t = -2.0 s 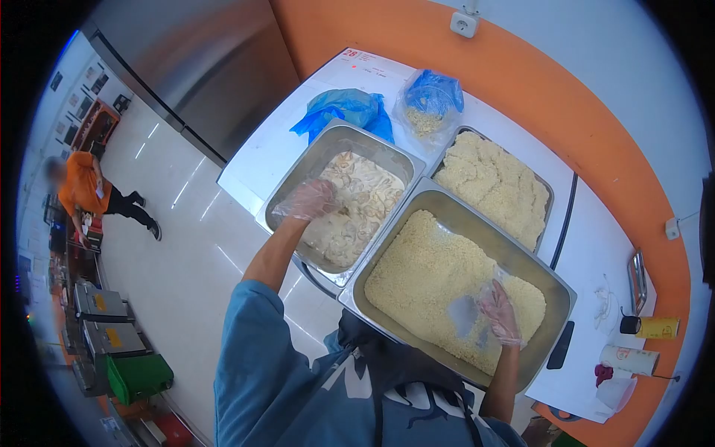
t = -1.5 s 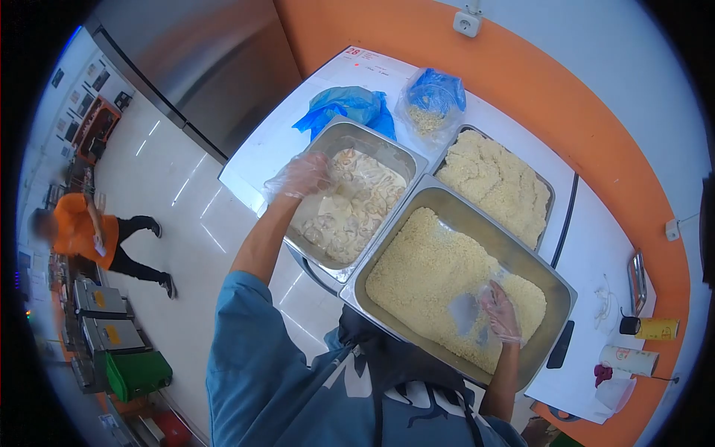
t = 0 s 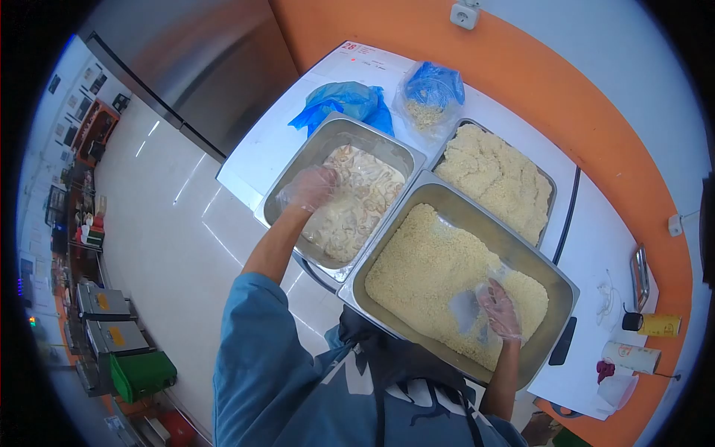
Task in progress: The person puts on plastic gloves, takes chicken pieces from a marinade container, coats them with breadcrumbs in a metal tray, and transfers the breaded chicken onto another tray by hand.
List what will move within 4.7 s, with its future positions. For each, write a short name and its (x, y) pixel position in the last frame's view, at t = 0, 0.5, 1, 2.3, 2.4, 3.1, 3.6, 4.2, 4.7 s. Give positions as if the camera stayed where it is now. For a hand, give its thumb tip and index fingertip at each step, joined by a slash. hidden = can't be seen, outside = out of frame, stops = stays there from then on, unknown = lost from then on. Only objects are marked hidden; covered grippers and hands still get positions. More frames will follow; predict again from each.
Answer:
chicken piece: (338, 192) (337, 196) (333, 183) (336, 191) (343, 197) (423, 236) (421, 287) (418, 277) (418, 277)
left hand: (329, 182)/(325, 186) (329, 185)/(327, 189) (321, 167)/(320, 168) (322, 186)/(322, 180) (326, 196)/(326, 187) (401, 235)/(408, 214) (405, 281)/(412, 269) (333, 221)/(330, 213) (335, 225)/(329, 219)
right hand: (483, 300)/(490, 279) (481, 299)/(490, 281) (481, 298)/(491, 280) (482, 296)/(493, 282) (481, 298)/(491, 282) (483, 297)/(492, 281) (469, 269)/(471, 253) (452, 300)/(445, 289) (452, 301)/(438, 301)

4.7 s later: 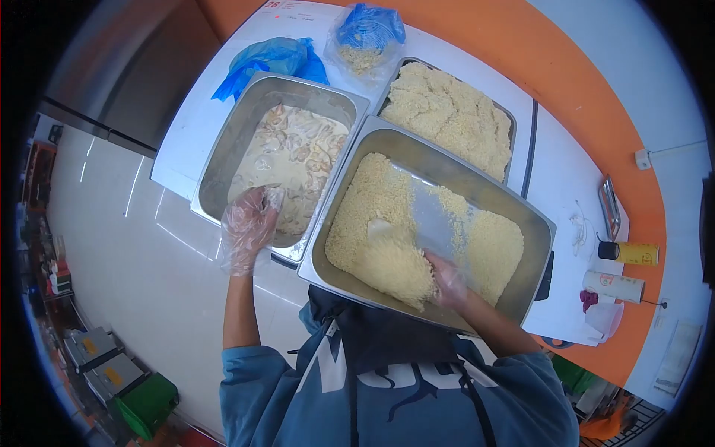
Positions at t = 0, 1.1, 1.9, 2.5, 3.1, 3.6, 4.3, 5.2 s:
right hand: (423, 254)/(408, 255) (339, 227)/(332, 221) (372, 232)/(378, 201) (411, 269)/(406, 255) (377, 225)/(378, 204) (357, 225)/(373, 187) (353, 278)/(352, 268) (366, 211)/(373, 180)

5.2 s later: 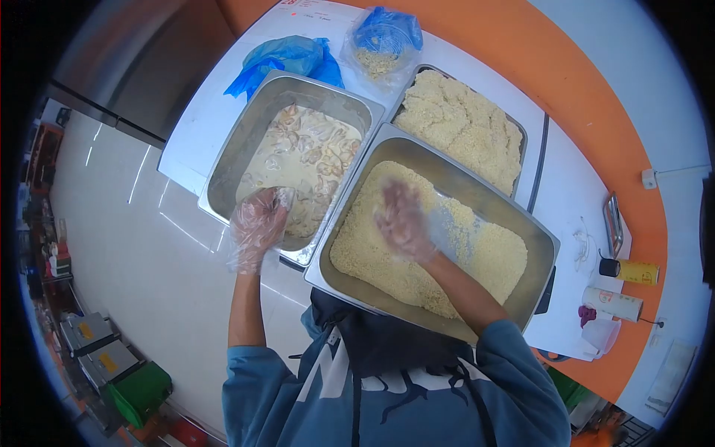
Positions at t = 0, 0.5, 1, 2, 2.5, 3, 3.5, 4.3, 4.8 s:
chicken piece: hidden hidden hidden (388, 200) hidden hidden hidden hidden (374, 235)
right hand: (375, 218)/(384, 187) (365, 219)/(377, 190) (391, 197)/(393, 177) (394, 214)/(388, 193) (405, 270)/(403, 244) (393, 254)/(376, 255) (365, 230)/(370, 194) (348, 278)/(337, 250) (380, 229)/(379, 234)

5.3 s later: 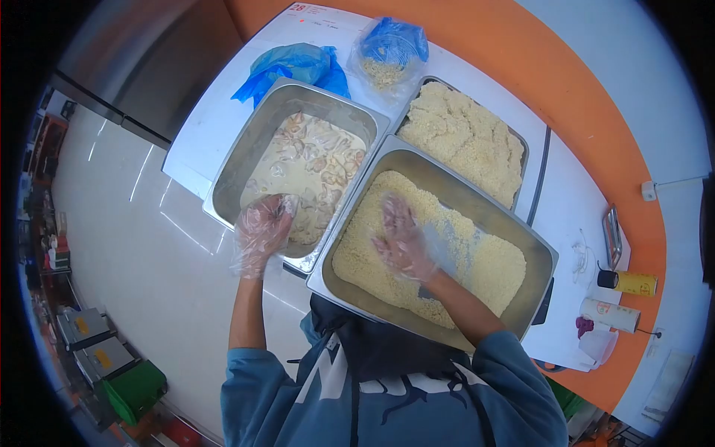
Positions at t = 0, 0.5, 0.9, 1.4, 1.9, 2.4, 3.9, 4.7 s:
chicken piece: hidden hidden hidden (397, 209) (396, 220) (405, 246) (437, 89) (436, 89)
left hand: (290, 205)/(283, 203) (292, 206)/(285, 204) (290, 206)/(283, 201) (291, 202)/(283, 201) (291, 205)/(284, 203) (291, 204)/(283, 203) (290, 219)/(283, 209) (289, 220)/(284, 208)
right hand: (374, 242)/(385, 204) (361, 227)/(384, 190) (383, 198)/(392, 177) (397, 224)/(396, 202) (404, 213)/(406, 206) (422, 223)/(423, 225) (454, 85)/(454, 76) (441, 80)/(449, 79)

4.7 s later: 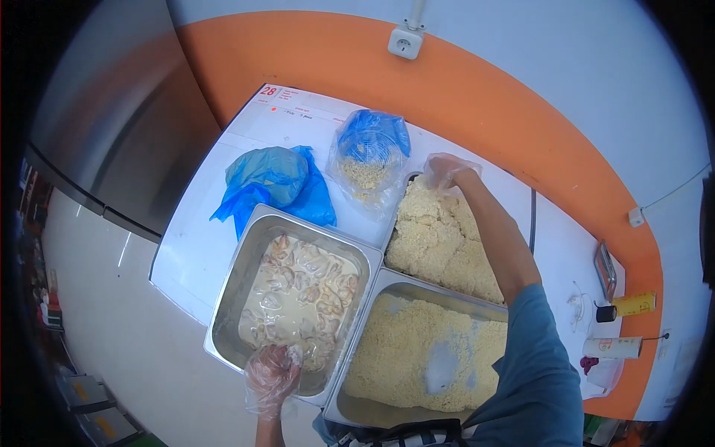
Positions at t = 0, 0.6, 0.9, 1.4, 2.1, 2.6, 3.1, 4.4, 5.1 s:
chicken piece: hidden hidden hidden hidden hidden hidden hidden (289, 306) (278, 291)
left hand: (295, 361)/(287, 350) (295, 359)/(286, 348) (287, 349)/(277, 338) (299, 326)/(293, 301) (351, 301)/(349, 283) (346, 302)/(347, 281) (306, 336)/(302, 330) (287, 314)/(282, 308) (281, 303)/(271, 292)
right hand: (426, 181)/(434, 176) (408, 194)/(412, 182) (419, 192)/(433, 158) (496, 336)/(533, 302) (142, 407)/(79, 381) outside (454, 404)/(506, 346) (451, 373)/(475, 345) (450, 373)/(470, 347)

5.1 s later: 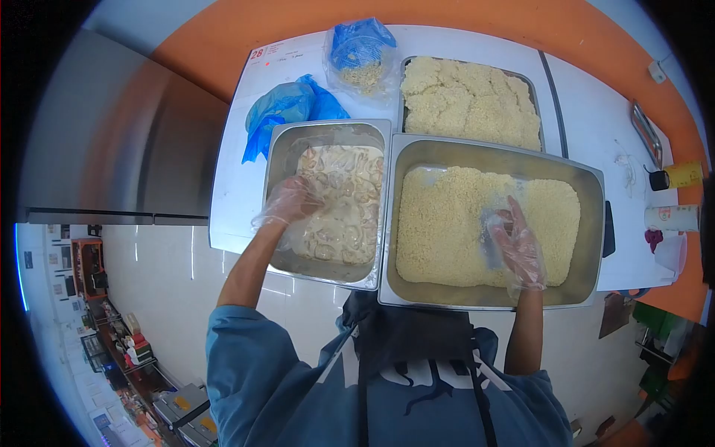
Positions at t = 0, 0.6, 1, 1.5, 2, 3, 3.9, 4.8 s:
chicken piece: (318, 200) (336, 229) (323, 219) (315, 182) (327, 205) (444, 239) (440, 238) hidden
left hand: (318, 204)/(308, 197) (329, 234)/(326, 235) (316, 226)/(307, 218) (306, 171)/(299, 170) (319, 206)/(309, 199) (429, 262)/(430, 249) (331, 233)/(326, 229) (331, 236)/(327, 230)
right hand: (497, 228)/(511, 197) (496, 230)/(506, 201) (495, 230)/(504, 203) (497, 231)/(505, 204) (496, 232)/(506, 205) (556, 223)/(557, 201) (509, 244)/(504, 245) (486, 246)/(487, 222)

